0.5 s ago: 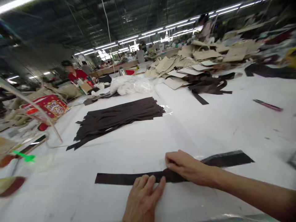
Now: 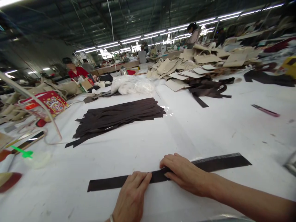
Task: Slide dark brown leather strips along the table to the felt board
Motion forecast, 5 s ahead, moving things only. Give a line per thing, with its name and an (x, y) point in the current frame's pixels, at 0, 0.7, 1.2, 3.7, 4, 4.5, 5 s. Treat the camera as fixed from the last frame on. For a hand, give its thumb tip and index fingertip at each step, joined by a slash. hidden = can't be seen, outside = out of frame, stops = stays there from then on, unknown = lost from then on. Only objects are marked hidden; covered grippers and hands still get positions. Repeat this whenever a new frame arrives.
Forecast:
dark brown leather strip: (169, 174) (160, 177) (157, 177) (183, 174) (186, 174) (191, 174) (175, 176)
left hand: (140, 186)/(153, 173) (127, 185)/(140, 169) (135, 186)/(149, 171) unknown
right hand: (169, 173)/(163, 171) (162, 172)/(159, 177) (169, 172)/(162, 174) (231, 171)/(228, 173) (238, 172)/(231, 171) (258, 174)/(240, 167) (215, 179)/(199, 166)

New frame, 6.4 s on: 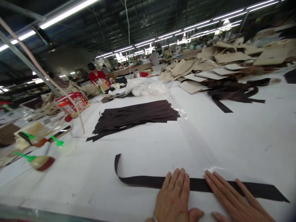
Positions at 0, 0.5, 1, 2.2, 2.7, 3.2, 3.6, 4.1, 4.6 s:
dark brown leather strip: (190, 184) (185, 185) (169, 182) (164, 185) (155, 183) (151, 142) (132, 119) hidden hidden
left hand: (204, 212)/(191, 176) (103, 189)/(105, 175) (168, 203)/(168, 180) (127, 191)/(131, 172) (105, 183)/(107, 171) (108, 136)/(106, 139) (104, 121)/(103, 122) unknown
right hand: (214, 208)/(206, 181) (216, 209)/(207, 182) (208, 209)/(198, 180) unknown

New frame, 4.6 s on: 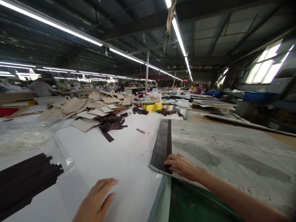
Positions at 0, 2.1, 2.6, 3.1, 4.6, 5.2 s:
dark brown leather strip: (169, 142) (180, 87) (132, 146) hidden hidden hidden
left hand: (110, 194)/(117, 184) (169, 178)/(168, 174) unknown
right hand: (170, 167)/(165, 167) (213, 54)/(207, 61) unknown

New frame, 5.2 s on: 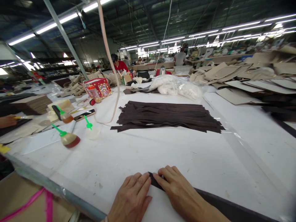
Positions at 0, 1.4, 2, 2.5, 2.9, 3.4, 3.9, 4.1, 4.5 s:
dark brown leather strip: (220, 205) (234, 207) (256, 217) outside outside outside outside outside outside
left hand: (149, 193)/(152, 179) (147, 186)/(153, 187) (153, 185)/(167, 177) (158, 183)/(169, 181) (188, 200)/(201, 193) (181, 200)/(204, 194) (221, 215)/(239, 208) (220, 215)/(238, 207) (215, 210)/(241, 208)
right hand: (163, 184)/(152, 177) (173, 183)/(167, 186) (183, 189)/(182, 192) (205, 198)/(201, 200) (210, 201)/(213, 206) (252, 216)/(252, 221) (257, 217)/outside outside outside

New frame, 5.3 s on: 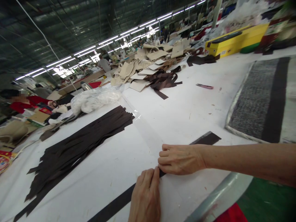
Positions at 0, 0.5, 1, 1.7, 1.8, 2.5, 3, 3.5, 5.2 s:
dark brown leather strip: (152, 176) (155, 173) (160, 170) (167, 165) (168, 163) (175, 161) (180, 157) (185, 153) (155, 171)
left hand: (152, 186)/(159, 168) (152, 182)/(163, 164) (163, 169)/(171, 156) (167, 168)/(181, 153) (167, 166)/(181, 153) (177, 162)/(189, 148) (182, 159)/(193, 150) (189, 155)/(199, 143) (190, 181)/(173, 157)
right hand: (165, 169)/(169, 169) (180, 157)/(181, 159) (187, 152)/(187, 156) (198, 148)/(199, 149) (201, 146)/(202, 148) (207, 141)/(205, 142) (216, 138)/(210, 138) (220, 135)/(210, 134) unknown

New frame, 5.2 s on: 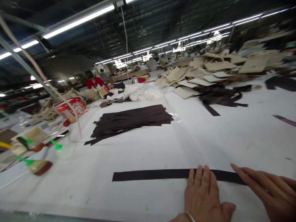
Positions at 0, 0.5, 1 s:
dark brown leather strip: (190, 174) (172, 174) (193, 171)
left hand: (235, 206)/(217, 174) (150, 185)/(144, 166) (141, 176)/(136, 160)

